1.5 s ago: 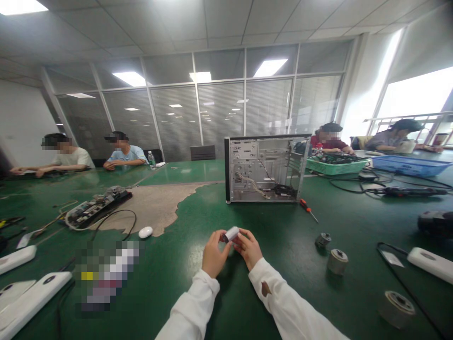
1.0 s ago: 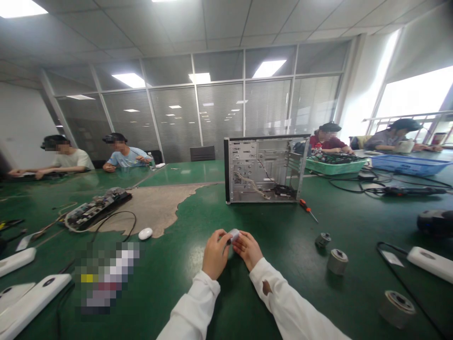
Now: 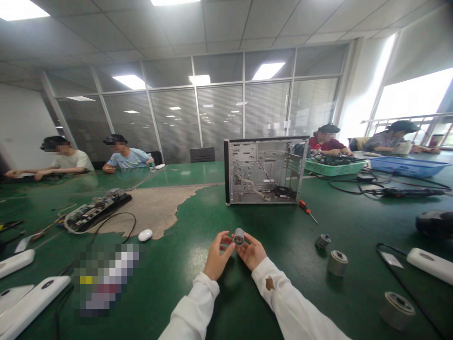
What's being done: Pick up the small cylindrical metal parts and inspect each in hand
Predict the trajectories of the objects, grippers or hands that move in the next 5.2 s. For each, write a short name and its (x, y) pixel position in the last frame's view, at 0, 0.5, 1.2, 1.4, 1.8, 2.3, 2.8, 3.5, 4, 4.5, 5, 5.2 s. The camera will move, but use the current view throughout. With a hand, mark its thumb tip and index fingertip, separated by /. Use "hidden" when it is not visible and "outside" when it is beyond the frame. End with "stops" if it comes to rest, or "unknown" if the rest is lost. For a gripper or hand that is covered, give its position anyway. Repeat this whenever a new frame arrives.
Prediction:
silver metal cylinder: (239, 237) (231, 241) (228, 241) (229, 244) (231, 246) (231, 247) (231, 248) (233, 248) (222, 241) (222, 242) (222, 243) (225, 244)
left hand: (234, 245)/(231, 234) (232, 244)/(229, 235) (229, 248)/(225, 232) (231, 251)/(227, 236) (236, 255)/(233, 242) (236, 255)/(234, 243) (235, 256)/(235, 244) (235, 257)/(234, 245) (225, 247)/(224, 237) (224, 253)/(224, 238) (220, 255)/(224, 239) (219, 253)/(226, 239)
right hand: (243, 235)/(242, 232) (236, 242)/(236, 233) (233, 248)/(234, 228) (234, 245)/(232, 236) (234, 244)/(233, 243) (234, 243)/(232, 245) (236, 242)/(233, 245) (243, 236)/(242, 239) (249, 241)/(248, 244) (259, 236)/(255, 234) (256, 236)/(252, 234) (244, 243)/(238, 235)

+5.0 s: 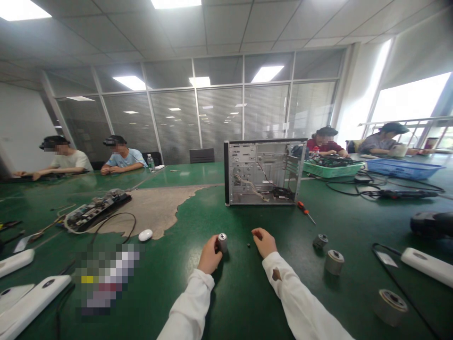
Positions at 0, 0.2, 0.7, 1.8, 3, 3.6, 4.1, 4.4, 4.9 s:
silver metal cylinder: (222, 243) (225, 244) (239, 259) (348, 282) stops
silver metal cylinder: (390, 308) (390, 308) (390, 308) (390, 308) hidden (358, 309) (246, 270) (230, 255) (229, 242)
left hand: (220, 254)/(224, 239) (219, 253)/(226, 239) (227, 251)/(233, 250) (227, 250)/(232, 247) (228, 249)/(232, 247) (223, 302)/(229, 285) unknown
right hand: (256, 236)/(251, 234) (244, 242)/(238, 234) (242, 264)/(234, 253) (252, 253)/(243, 248) (362, 282)/(359, 268) (353, 310)/(348, 291) (250, 279)/(243, 264) (233, 259)/(230, 239) (236, 249)/(233, 230)

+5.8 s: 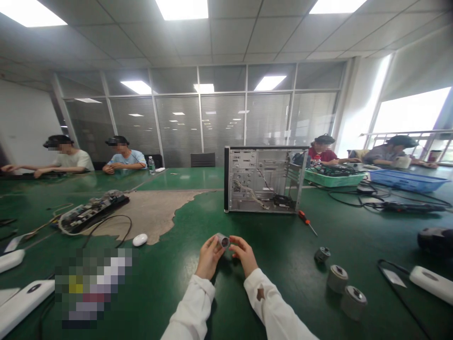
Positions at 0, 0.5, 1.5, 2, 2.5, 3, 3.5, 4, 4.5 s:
left hand: (218, 238)/(216, 236) (220, 239)/(222, 240) (220, 238)/(223, 238) (210, 236)/(218, 236) (211, 237)/(220, 233) (217, 238)/(220, 235) (228, 250)/(220, 232) (227, 256)/(233, 232) (228, 260)/(222, 231)
right hand: (231, 246)/(230, 238) (230, 246)/(229, 239) (236, 239)/(233, 241) (236, 240)/(233, 242) (235, 241)/(233, 241) (235, 241)/(233, 242) (235, 241)/(232, 241) (228, 251)/(227, 242) (231, 256)/(226, 246)

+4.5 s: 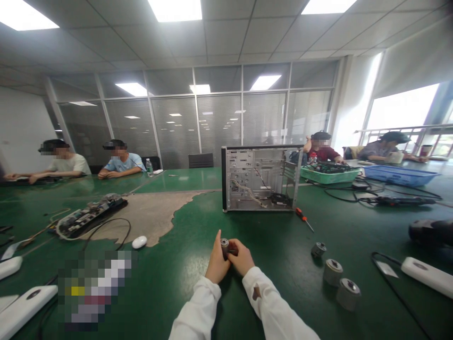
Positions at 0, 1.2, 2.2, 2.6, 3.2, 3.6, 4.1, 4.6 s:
silver metal cylinder: (225, 247) (225, 248) (220, 245) (220, 246) (227, 248) (249, 249) (279, 255) (311, 260)
left hand: (228, 259)/(221, 231) (228, 255)/(229, 243) (220, 255)/(221, 242) (220, 255)/(221, 242) (223, 258)/(227, 247) (227, 260)/(235, 254) stops
right hand: (230, 255)/(225, 245) (235, 242)/(232, 241) (254, 252)/(250, 246) (254, 252)/(250, 247) (240, 252)/(239, 234) (249, 254)/(246, 246) (301, 248)/(300, 248) (243, 257)/(235, 245)

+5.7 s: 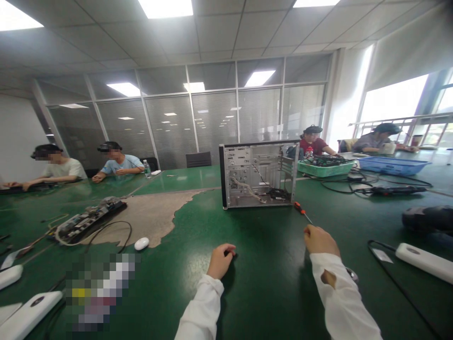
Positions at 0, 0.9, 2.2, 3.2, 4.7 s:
silver metal cylinder: hidden (312, 252) (227, 247) (222, 242) (221, 240)
left hand: (230, 254)/(237, 249) (230, 254)/(237, 249) (217, 252)/(222, 238) (222, 240)/(216, 235) (218, 236)/(217, 235)
right hand: (309, 234)/(305, 234) (313, 243)/(311, 244) (234, 256)/(234, 235) (238, 244)/(236, 237) (233, 242)/(231, 236)

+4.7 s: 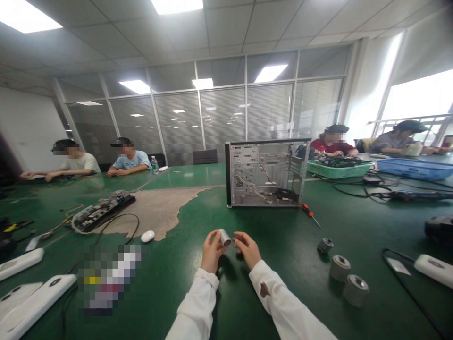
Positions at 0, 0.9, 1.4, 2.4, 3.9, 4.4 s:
silver metal cylinder: (224, 238) (234, 241) (234, 241) (252, 242) (236, 240) (220, 233)
left hand: (221, 233)/(220, 233) (232, 246)/(237, 236) (231, 244)/(228, 228) (228, 241)/(225, 229) (237, 246)/(239, 238) (215, 234)/(214, 234)
right hand: (236, 241)/(234, 235) (237, 236)/(236, 239) (242, 236)/(238, 241) (255, 236)/(243, 229) (239, 240)/(245, 227) (243, 233)/(243, 231)

